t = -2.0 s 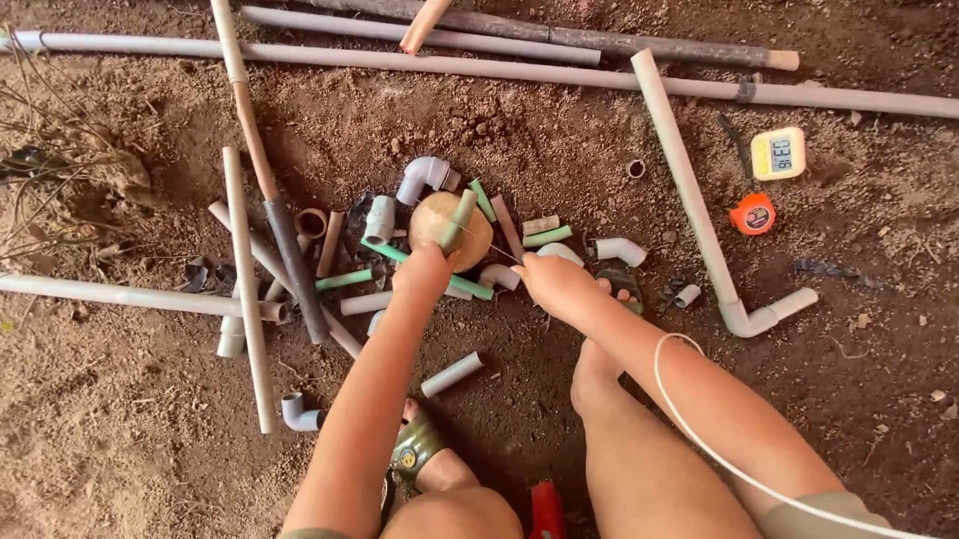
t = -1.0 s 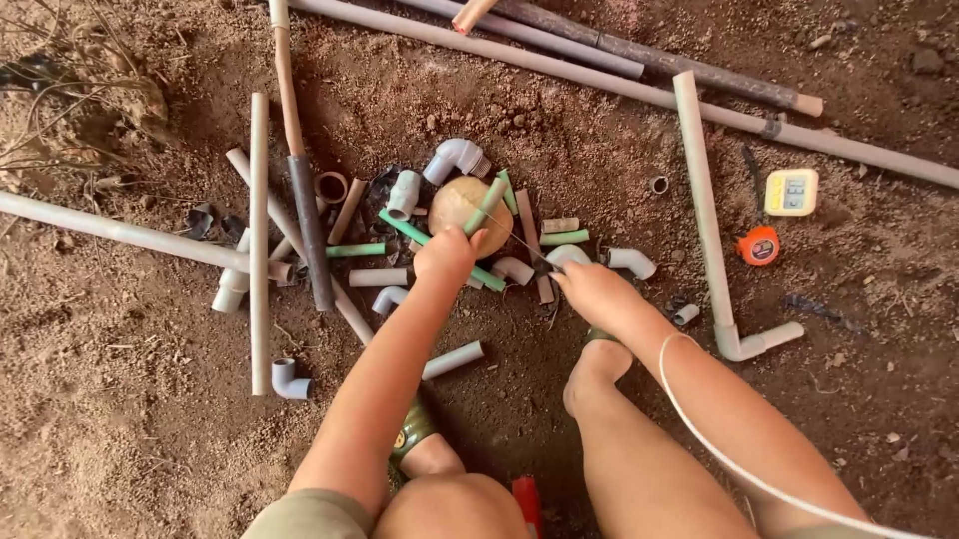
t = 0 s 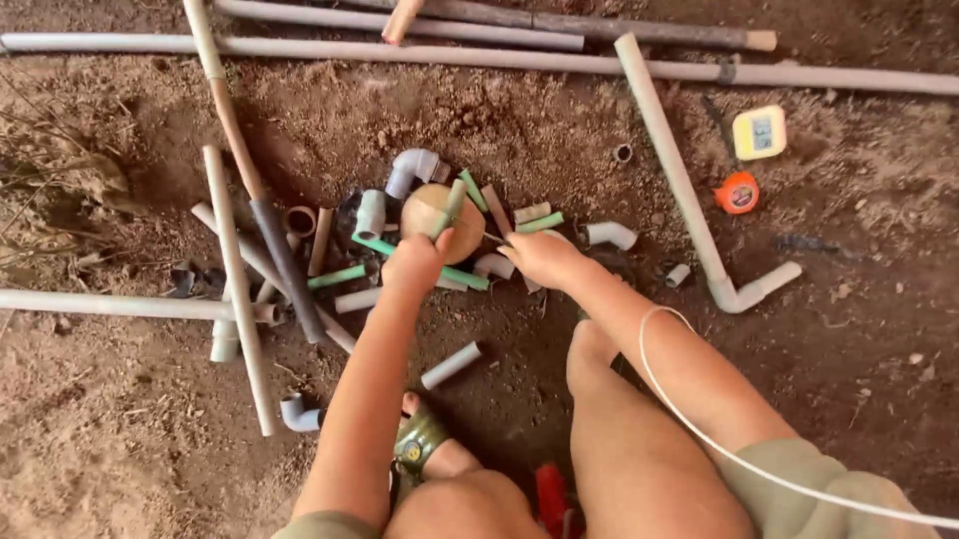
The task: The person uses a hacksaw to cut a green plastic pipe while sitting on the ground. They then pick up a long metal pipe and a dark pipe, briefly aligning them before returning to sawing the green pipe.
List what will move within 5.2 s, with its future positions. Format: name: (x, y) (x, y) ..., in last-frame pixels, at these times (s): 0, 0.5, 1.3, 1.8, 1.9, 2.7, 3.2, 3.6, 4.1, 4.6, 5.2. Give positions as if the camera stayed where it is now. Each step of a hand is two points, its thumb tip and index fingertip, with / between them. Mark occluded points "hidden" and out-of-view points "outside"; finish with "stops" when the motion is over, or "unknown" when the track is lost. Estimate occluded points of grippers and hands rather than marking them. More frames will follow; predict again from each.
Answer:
short green plastic pipe: (447, 216) (443, 212) (447, 214) (443, 216) (445, 216) (441, 214) (443, 220) (450, 227) (455, 233) (466, 247) (476, 238)
hacksaw blade with black handle: (489, 235) (485, 234) (507, 251) (502, 250) (521, 259) (495, 246) (483, 234) (482, 237) (481, 248) (489, 255) hidden
left hand: (454, 235)/(428, 260) (445, 234)/(423, 260) (442, 243)/(426, 256) (447, 243)/(425, 259) (449, 244)/(428, 260) (449, 243)/(424, 256) (447, 232)/(432, 262) (447, 229)/(450, 268) (466, 258)/(459, 272) (482, 264)/(476, 277) (493, 270)/(474, 281)
right hand: (499, 246)/(524, 262) (500, 249)/(521, 263) (514, 256)/(529, 263) (549, 268)/(563, 282) (563, 295)/(585, 304) (524, 277)/(542, 287) (537, 264)/(551, 290) (536, 268)/(543, 300) (533, 270)/(545, 273) (538, 266)/(556, 271) (559, 261)/(553, 273)

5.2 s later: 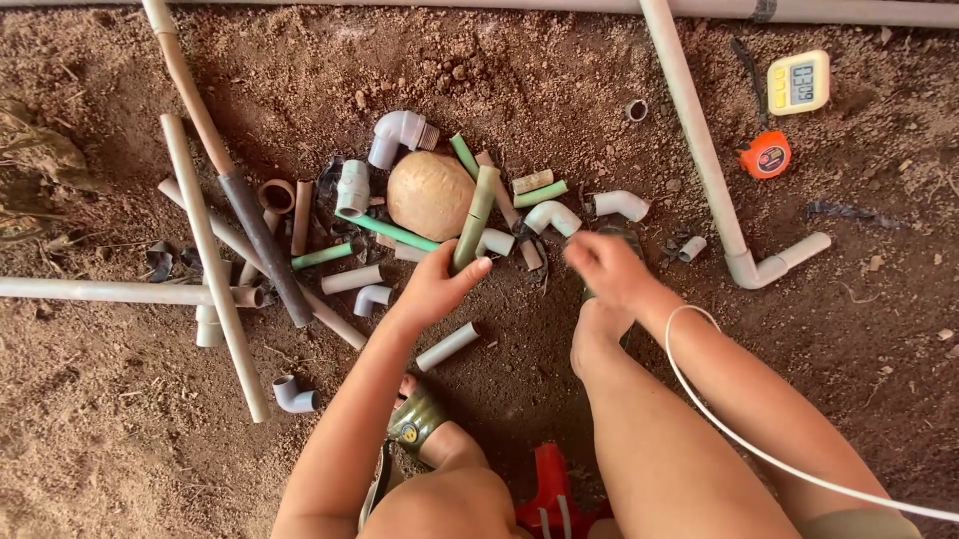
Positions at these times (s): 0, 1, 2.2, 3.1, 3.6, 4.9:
short green plastic pipe: (475, 220) (473, 269) (435, 197) (433, 196) (433, 197) (446, 201)
hacksaw blade with black handle: hidden (489, 210) (462, 199) (467, 217) (507, 225) (506, 237)
left hand: (493, 257)/(473, 268) (470, 258)/(486, 284) (433, 229)/(411, 240) (433, 215)/(414, 248) (451, 218)/(421, 253) (448, 213)/(434, 256)
right hand: (568, 245)/(562, 255) (563, 273)/(560, 264) (518, 251)/(528, 254) (507, 245)/(522, 248) (569, 263)/(589, 269) (547, 280)/(571, 278)

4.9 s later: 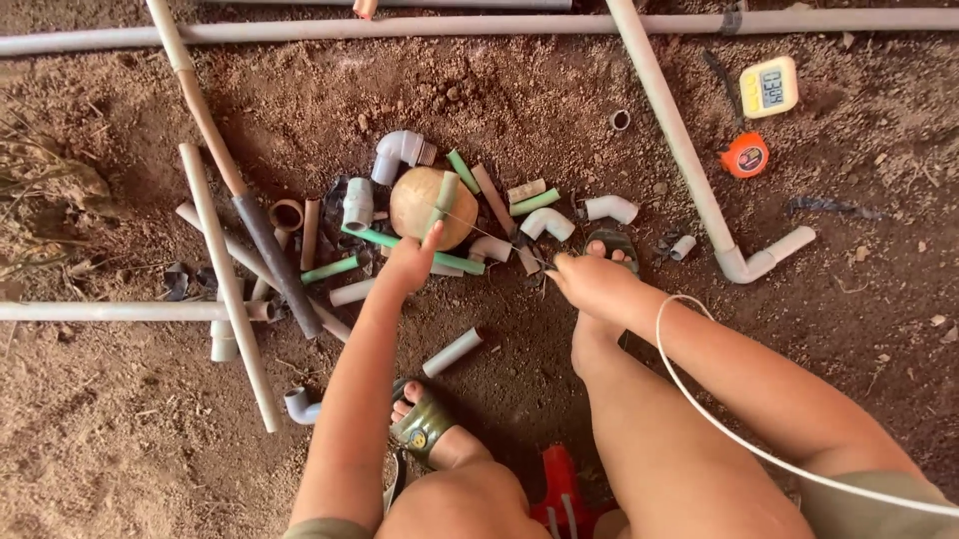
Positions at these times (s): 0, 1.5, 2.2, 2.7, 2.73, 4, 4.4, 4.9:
hacksaw blade with black handle: (498, 240) (508, 223) (478, 223) (481, 230) (476, 227) stops
left hand: (442, 220)/(431, 262) (438, 221)/(439, 269) (445, 220)/(438, 266) (441, 223)/(433, 267) (441, 224)/(433, 267) (434, 232)/(410, 241) (455, 242)/(427, 247) (441, 231)/(431, 256)
right hand: (538, 277)/(561, 275) (575, 250)/(587, 261) (500, 239)/(518, 249) (520, 249)/(536, 255) (510, 246)/(525, 250) (500, 240)/(504, 237) (513, 247)/(517, 244) (513, 252)/(518, 246)

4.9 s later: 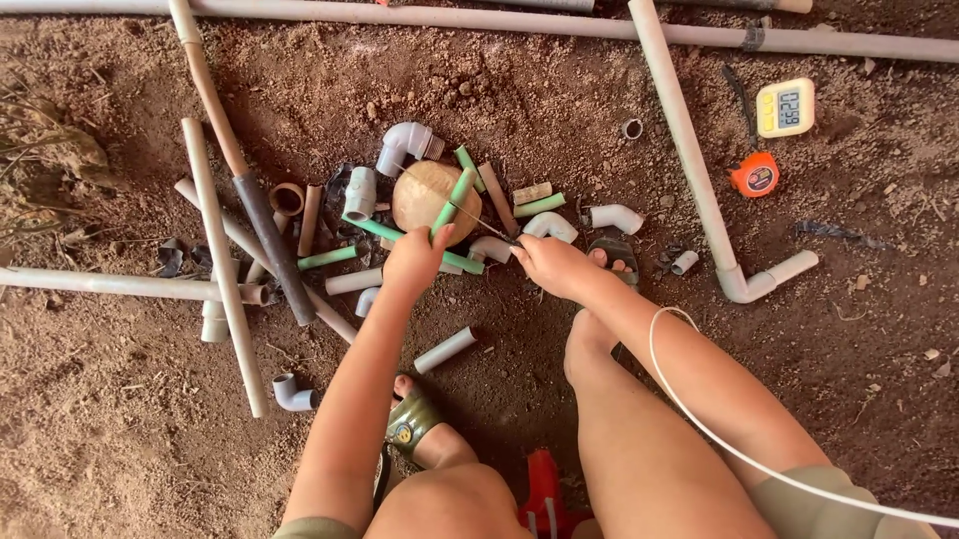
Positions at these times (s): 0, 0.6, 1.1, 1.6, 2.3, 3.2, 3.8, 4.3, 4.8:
short green plastic pipe: (451, 205) (454, 209) (433, 197) (428, 187) (437, 192) (429, 195) (378, 198) stops
hacksaw blade with black handle: (478, 220) (517, 244) (469, 220) (470, 217) (482, 226) (491, 234) hidden hidden (584, 153)
left hand: (446, 224)/(434, 248) (452, 232)/(435, 255) (428, 221)/(416, 249) (425, 210)/(412, 239) (426, 242)/(414, 253) (424, 246)/(416, 246) (237, 326)/(266, 330) outside (128, 423)/(165, 444)
right hand: (518, 250)/(522, 245) (564, 293)/(576, 278) (518, 264)/(535, 252) (520, 258)/(543, 245) (533, 272)/(554, 262) (535, 277)/(553, 283) (637, 247)/(652, 228) unknown

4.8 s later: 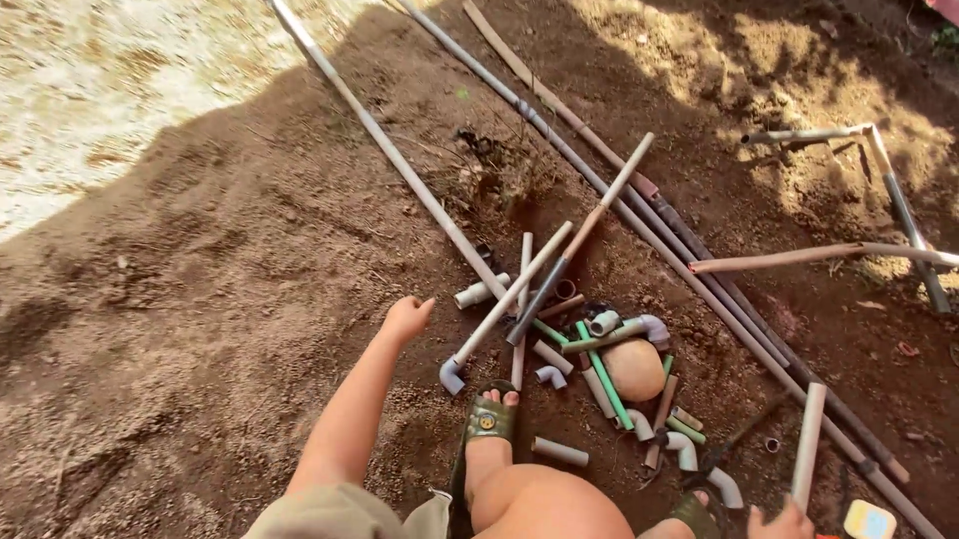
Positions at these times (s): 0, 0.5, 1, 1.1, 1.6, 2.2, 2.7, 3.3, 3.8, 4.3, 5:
long light grey pipe: (387, 147) (387, 147) (381, 178) (380, 182) (401, 150) (387, 164) (427, 163) (587, 204) (599, 262) (622, 280) (628, 295)
dark pipe with brown and cream sections: (583, 234) (583, 234) (583, 234) (583, 234) (583, 234) (583, 234) (664, 283) outside outside outside outside
left hand: (435, 298)/(428, 325) (524, 291)/(519, 299) (449, 305)/(457, 319) (439, 308)/(458, 317) (477, 259)/(506, 266) (459, 271)/(466, 288) (521, 269)/(519, 291) outside/(937, 375) (832, 449)/(822, 463) (816, 450)/(802, 458) (811, 466)/(792, 479)
right hand: (754, 507)/(791, 494) (736, 520)/(760, 511) (733, 479)/(742, 471) (720, 461)/(726, 447) (637, 366)/(625, 348) (550, 322)/(540, 310) (587, 360)/(575, 355) outside outside outside outside

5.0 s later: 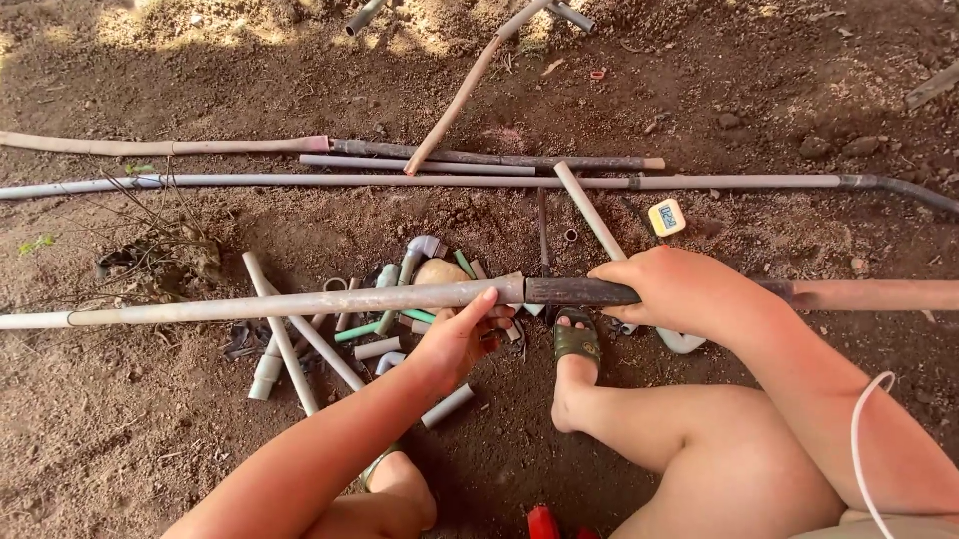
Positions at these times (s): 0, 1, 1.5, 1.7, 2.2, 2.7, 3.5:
long light grey pipe: (262, 307) (242, 307) (262, 305) (263, 305) (265, 317) (261, 312) (306, 314)
dark pipe with brown and cream sections: (794, 295) (729, 342) (623, 350) (628, 350) (576, 302) (748, 282) (799, 289)
left hand: (494, 291)/(503, 306) (497, 283)/(498, 296) (491, 281)/(502, 300) (504, 287)/(509, 322) (507, 321)/(489, 293) (475, 311)/(466, 281) (465, 321)/(465, 289)
right hand: (613, 316)/(596, 296) (529, 334)/(525, 311) (510, 294)/(523, 278) (513, 290)/(528, 280) (518, 297)/(534, 291) (562, 293)/(598, 306) (542, 314)/(591, 317)

